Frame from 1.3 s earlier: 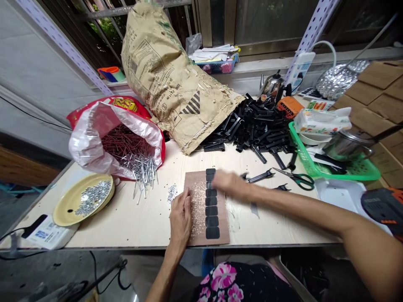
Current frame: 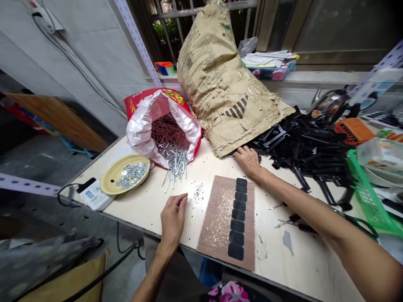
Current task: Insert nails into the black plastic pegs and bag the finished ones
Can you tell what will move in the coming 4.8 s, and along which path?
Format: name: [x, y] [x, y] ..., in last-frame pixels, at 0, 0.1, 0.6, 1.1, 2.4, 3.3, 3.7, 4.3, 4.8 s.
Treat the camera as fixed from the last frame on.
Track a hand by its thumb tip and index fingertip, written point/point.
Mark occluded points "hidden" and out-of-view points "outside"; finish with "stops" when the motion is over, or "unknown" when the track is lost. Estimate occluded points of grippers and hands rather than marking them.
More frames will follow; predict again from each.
black plastic peg with nail: hidden hidden [248, 158] [240, 203] [249, 207] [247, 211] [254, 210] [255, 215] [261, 212]
left hand: [186, 197]/[189, 195] [189, 198]/[192, 195] [193, 200]/[195, 200] [200, 198]/[199, 198] [211, 200]/[212, 198] [213, 197]/[214, 196] [220, 200]/[218, 202] [222, 200]/[221, 201] [222, 198]/[226, 200]
right hand: [235, 157]/[235, 158] [236, 157]/[236, 158] [243, 159]/[237, 155] [216, 201]/[211, 198] [224, 203]/[221, 203] [223, 200]/[223, 205] [228, 203]/[227, 205] [230, 206]/[226, 203] [238, 204]/[232, 202]

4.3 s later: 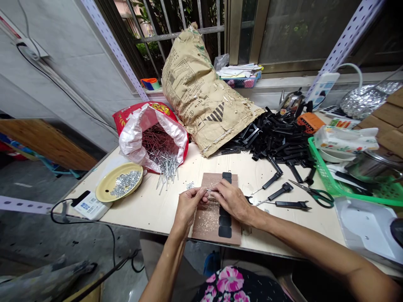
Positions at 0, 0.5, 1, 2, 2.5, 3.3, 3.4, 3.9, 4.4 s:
black plastic peg with nail: [234, 196] [239, 194] [250, 192] [261, 185] [266, 182] stops
black plastic peg with nail: hidden hidden hidden hidden hidden [233, 156] [233, 156] [225, 187] [227, 194]
left hand: [207, 189]/[208, 192] [207, 187]/[212, 191] [212, 200]/[210, 187] [212, 200]/[210, 186] [209, 201]/[209, 187] [185, 195]/[188, 194] [186, 195]/[188, 194] [187, 190]/[187, 194] [195, 194]/[193, 194]
right hand: [214, 194]/[212, 192] [221, 191]/[217, 191] [232, 193]/[232, 197] unknown

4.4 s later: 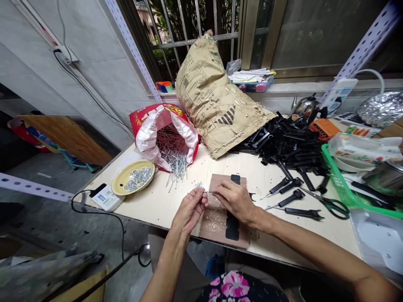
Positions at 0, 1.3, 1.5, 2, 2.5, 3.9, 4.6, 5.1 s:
black plastic peg with nail: [237, 195] [241, 198] [241, 198] [243, 200] [246, 198] [248, 197] [248, 199] [248, 203]
left hand: [206, 192]/[203, 192] [211, 190]/[212, 189] [212, 190]/[212, 190] [213, 192]/[213, 194] [217, 193]/[215, 196] [216, 192]/[214, 197] [221, 194]/[217, 200] [222, 197]/[218, 203]
right hand: [216, 194]/[212, 192] [220, 194]/[219, 194] [220, 194]/[219, 194] [222, 196]/[222, 196] [225, 196]/[224, 197] [225, 195]/[225, 195] [226, 197]/[227, 198] [227, 200]/[226, 203]

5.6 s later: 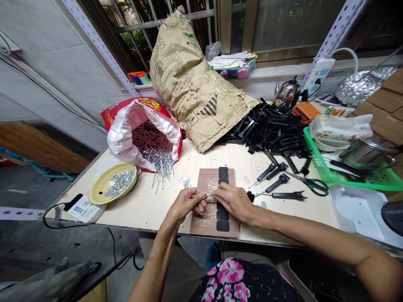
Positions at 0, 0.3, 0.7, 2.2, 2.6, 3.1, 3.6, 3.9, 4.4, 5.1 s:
black plastic peg with nail: [236, 196] [235, 192] [236, 195] [246, 199] [248, 175] [258, 192] [282, 187] [281, 200] [291, 210] [291, 210]
left hand: [208, 193]/[205, 201] [208, 195]/[205, 203] [210, 194]/[206, 202] [206, 196]/[205, 182] [206, 196]/[205, 182] [206, 196]/[204, 182] [204, 194]/[203, 181] [203, 195]/[202, 180] [224, 167]/[233, 157] [257, 155]/[254, 155]
right hand: [215, 196]/[214, 199] [215, 198]/[217, 200] [216, 197]/[215, 198] [230, 189]/[232, 185] [230, 189]/[229, 195] [239, 194]/[239, 195] [264, 173]/[262, 170] [266, 178]/[269, 181] [272, 162]/[271, 154] [254, 164]/[250, 162]

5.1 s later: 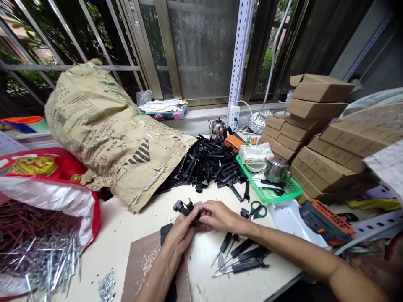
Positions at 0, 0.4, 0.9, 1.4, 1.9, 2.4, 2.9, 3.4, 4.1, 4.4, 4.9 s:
bunch of black plastic pegs: [189, 213] [179, 212] [176, 209] [167, 212] [164, 216] [128, 234] outside outside outside outside outside
left hand: [202, 206]/[201, 203] [190, 201]/[191, 202] [188, 204]/[185, 200] [183, 204]/[179, 204] [176, 207]/[176, 203] [148, 227]/[144, 217] outside outside outside outside outside
right hand: [201, 217]/[197, 215] [207, 174]/[208, 168] [197, 179]/[197, 176] [198, 169]/[199, 164] [183, 206]/[177, 196] [192, 183]/[190, 185] outside unknown

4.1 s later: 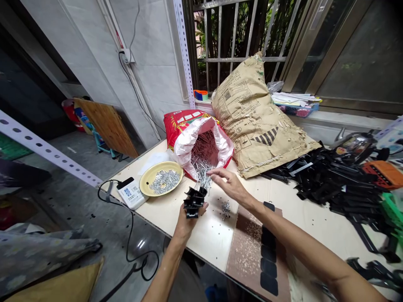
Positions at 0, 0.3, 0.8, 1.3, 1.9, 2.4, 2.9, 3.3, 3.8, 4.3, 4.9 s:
bunch of black plastic pegs: [195, 202] [193, 205] [187, 202] [187, 204] [189, 203] [196, 205] [183, 202] [181, 201] [192, 197] [181, 196] [187, 194]
silver nail: hidden hidden hidden [214, 186] [214, 181] [195, 190] [192, 222] [198, 225] [198, 227] [188, 224] hidden
silver nail: hidden hidden hidden hidden hidden hidden hidden [212, 179] [200, 186] hidden hidden
silver nail: hidden hidden hidden hidden hidden hidden hidden hidden hidden [201, 198] [207, 165]
left hand: [212, 208]/[205, 202] [202, 206]/[196, 198] [200, 204]/[194, 198] [201, 207]/[197, 203] [203, 207]/[199, 205] [204, 211]/[201, 199] [198, 205]/[193, 199] [196, 201]/[194, 194] [206, 203]/[201, 200] [197, 200]/[191, 195] [199, 201]/[194, 198]
right hand: [211, 179]/[208, 177] [213, 183]/[217, 187] [215, 184]/[217, 185] [216, 186]/[219, 189] [214, 185]/[214, 183] [195, 191]/[196, 190] [210, 205]/[209, 206] [212, 185]/[209, 179] [203, 182]/[202, 176] [203, 201]/[203, 206] [212, 164]/[213, 162]

